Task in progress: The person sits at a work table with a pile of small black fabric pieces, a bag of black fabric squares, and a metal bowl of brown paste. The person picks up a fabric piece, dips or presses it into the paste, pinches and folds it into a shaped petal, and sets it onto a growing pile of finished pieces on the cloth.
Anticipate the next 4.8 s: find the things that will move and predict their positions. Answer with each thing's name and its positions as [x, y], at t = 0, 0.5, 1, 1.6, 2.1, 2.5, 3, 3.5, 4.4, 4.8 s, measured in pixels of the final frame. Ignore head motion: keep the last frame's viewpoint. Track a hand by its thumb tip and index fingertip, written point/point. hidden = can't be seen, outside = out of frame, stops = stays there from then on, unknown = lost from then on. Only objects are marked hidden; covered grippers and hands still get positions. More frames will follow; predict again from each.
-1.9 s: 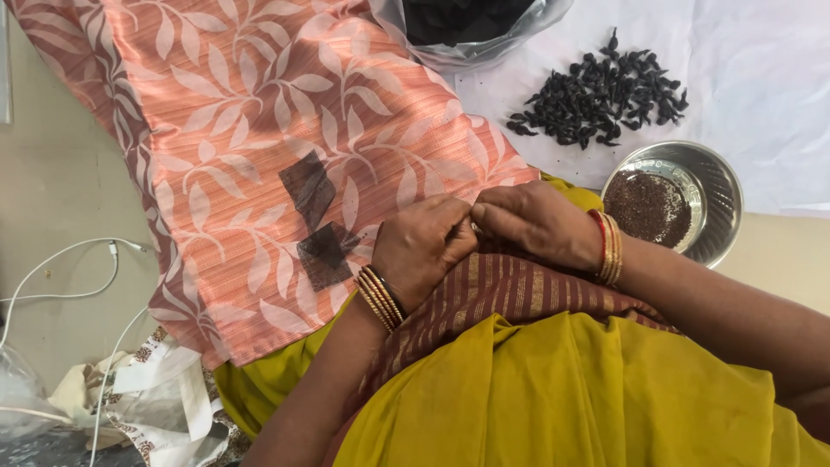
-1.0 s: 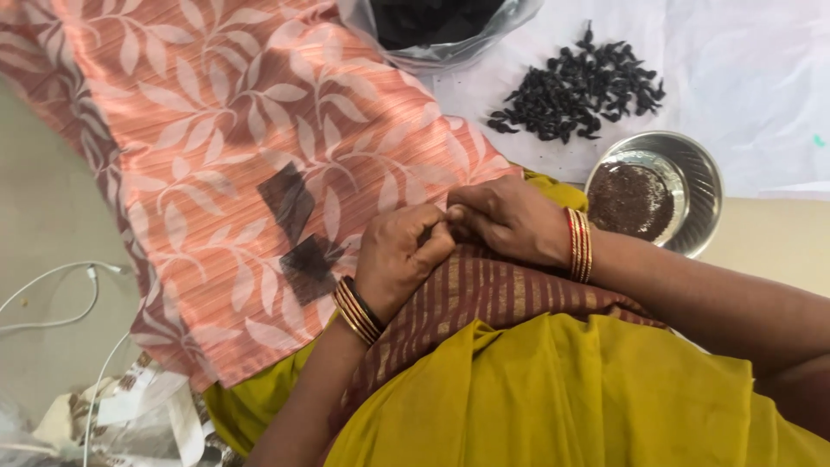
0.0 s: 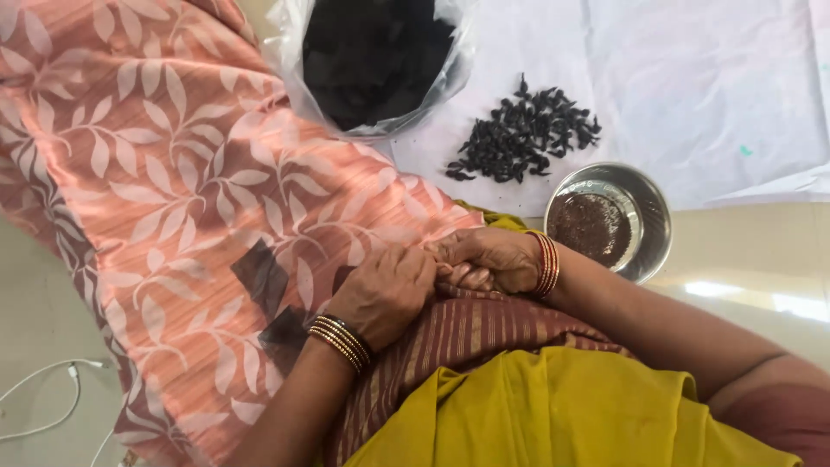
twisted black fabric petal: hidden [614, 101] [631, 134] [629, 117] stops
left hand: [421, 275]/[425, 248] [419, 252]/[464, 210] [481, 260]/[481, 266] [493, 236]/[496, 243] [520, 251]/[476, 264] [512, 249]/[493, 253] [509, 264]/[496, 257] [508, 264]/[489, 259] [515, 262]/[497, 244] [512, 260]/[499, 246]
right hand: [447, 272]/[453, 272] [613, 100]/[612, 98] [624, 140]/[626, 131] [643, 167]/[637, 155] [553, 165]/[556, 167] [546, 169]/[557, 179] [626, 158]/[631, 163] [525, 190]/[519, 194] [510, 189]/[508, 187] [500, 195]/[499, 187]

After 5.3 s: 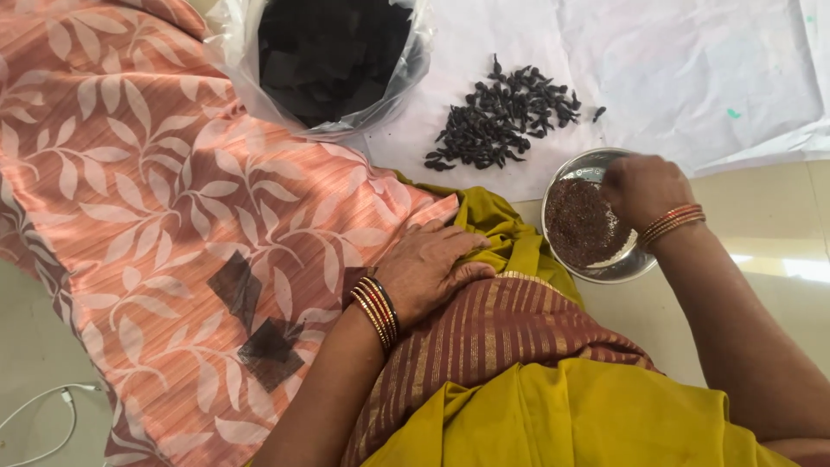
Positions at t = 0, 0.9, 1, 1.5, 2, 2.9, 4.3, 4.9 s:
left hand: [491, 270]/[483, 244] [483, 278]/[492, 253] [484, 279]/[492, 253] [481, 278]/[492, 253] [483, 278]/[495, 254] [481, 279]/[491, 252] [451, 327]/[503, 314] [507, 268]/[481, 248]
right hand: [601, 187]/[605, 189] [419, 156]/[404, 137] [417, 159]/[397, 133] [421, 142]/[409, 125] [413, 134]/[412, 133] [476, 117]/[476, 109] [543, 158]/[544, 162] [475, 220]/[457, 215]

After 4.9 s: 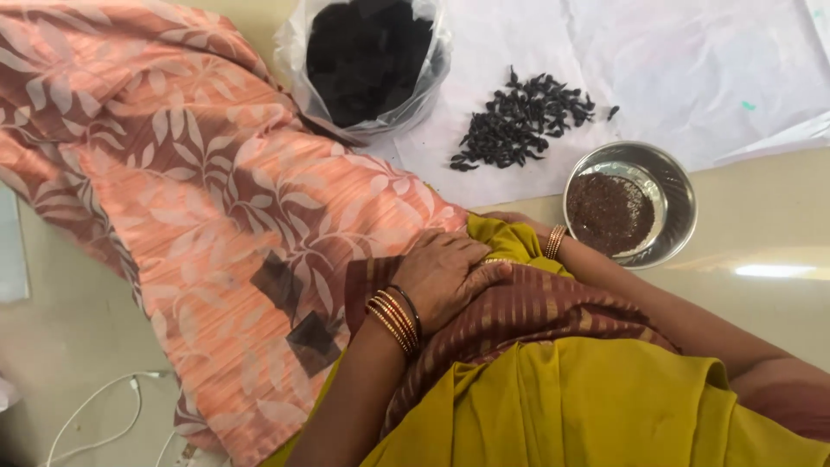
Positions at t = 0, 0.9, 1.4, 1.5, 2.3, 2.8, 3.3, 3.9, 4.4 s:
left hand: [507, 272]/[487, 254] [492, 222]/[446, 220] [484, 224]/[448, 221] [484, 223]/[438, 222] [485, 223]/[431, 224] [481, 220]/[429, 225] [478, 220]/[434, 220] [481, 218]/[436, 215] [483, 218]/[446, 214]
right hand: [490, 228]/[472, 224] [445, 184]/[436, 177] [452, 189]/[435, 186] [452, 187]/[440, 185] [457, 181]/[443, 170] [609, 171]/[611, 166] [429, 142]/[428, 141] [429, 152]/[430, 144] [432, 187]/[437, 183]

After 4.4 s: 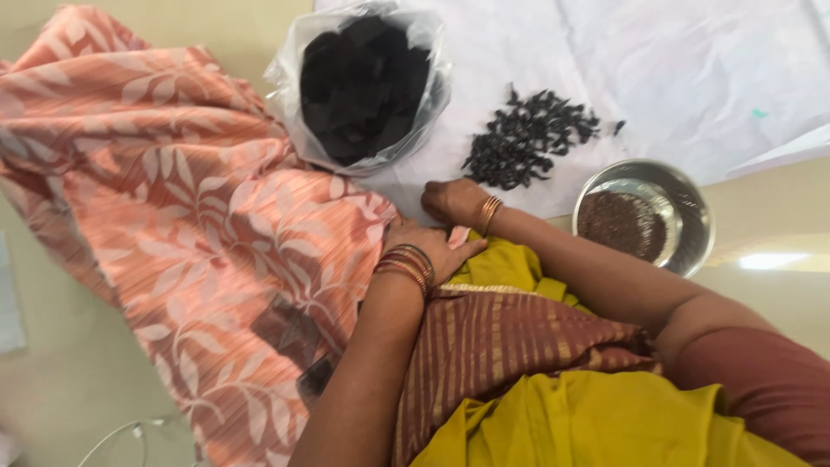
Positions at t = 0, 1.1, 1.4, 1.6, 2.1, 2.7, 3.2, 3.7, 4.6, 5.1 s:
plastic bag of black fabric squares: [363, 88] [363, 88] [363, 88] [363, 88] [363, 88] [363, 88] [363, 88] [389, 66] [380, 69] [376, 102]
left hand: [486, 242]/[447, 237] [499, 234]/[459, 233] [496, 238]/[457, 238] [499, 239]/[458, 241] [500, 245]/[466, 243] [475, 228]/[454, 235] [450, 237]/[447, 233] [446, 245]/[444, 237] [442, 239]/[441, 235] [417, 220]/[385, 179]
right hand: [431, 209]/[436, 204] [542, 181]/[534, 175] [421, 179]/[414, 173] [412, 179]/[406, 175] [429, 185]/[424, 175] [666, 196]/[658, 189] [402, 118]/[390, 117] [436, 123]/[402, 101] [407, 107]/[401, 107] [397, 153]/[392, 146]

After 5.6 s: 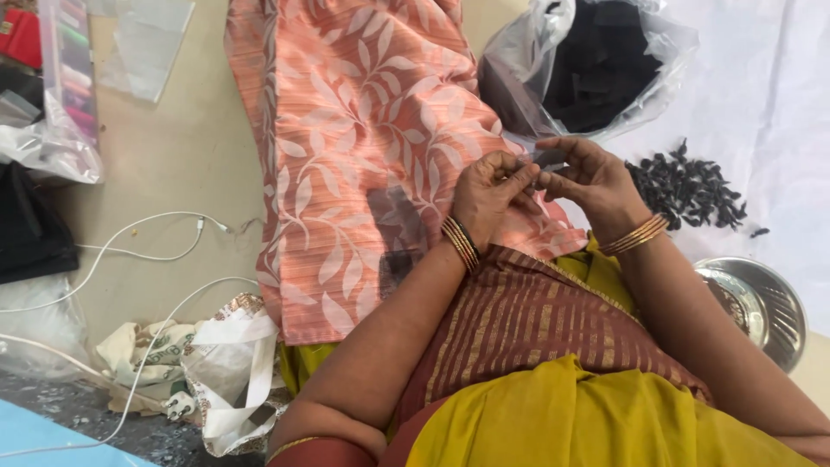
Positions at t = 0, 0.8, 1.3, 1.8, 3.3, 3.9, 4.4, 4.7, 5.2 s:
plastic bag of black fabric squares: [586, 70] [586, 70] [587, 71] [583, 87] stops
sheer black fabric square: hidden hidden hidden [613, 110] [569, 187] [555, 189] [585, 225] [572, 229] [568, 224]
left hand: [531, 169]/[531, 174] [537, 171]/[533, 185] [541, 176]/[536, 187] [541, 183]/[542, 187] [560, 204]/[554, 201] [553, 185]/[557, 180] [576, 214]/[590, 210] [567, 217]/[581, 221] [554, 231]/[575, 223]
right hand: [545, 177]/[539, 146] [611, 116]/[621, 63] [543, 100]/[545, 87] [590, 116]/[586, 117] [575, 186]/[575, 176] [720, 324]/[754, 300] [710, 306]/[745, 284] [715, 287]/[758, 270] [586, 225]/[611, 184]

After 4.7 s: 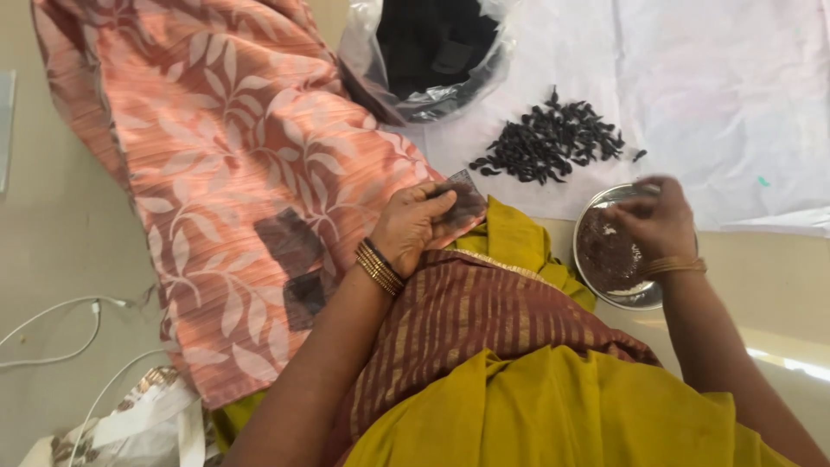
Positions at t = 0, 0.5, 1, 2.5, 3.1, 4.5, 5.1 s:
left hand: [450, 189]/[466, 188] [442, 206]/[462, 192] [445, 204]/[465, 190] [446, 209]/[460, 193] [444, 188]/[443, 188] [461, 191]/[447, 212] [457, 206]/[454, 192]
right hand: [608, 211]/[638, 185] [466, 193]/[474, 147] [476, 189]/[459, 152] [480, 212]/[470, 202] [474, 202]/[469, 194] [466, 209]/[461, 179] [478, 197]/[478, 186]

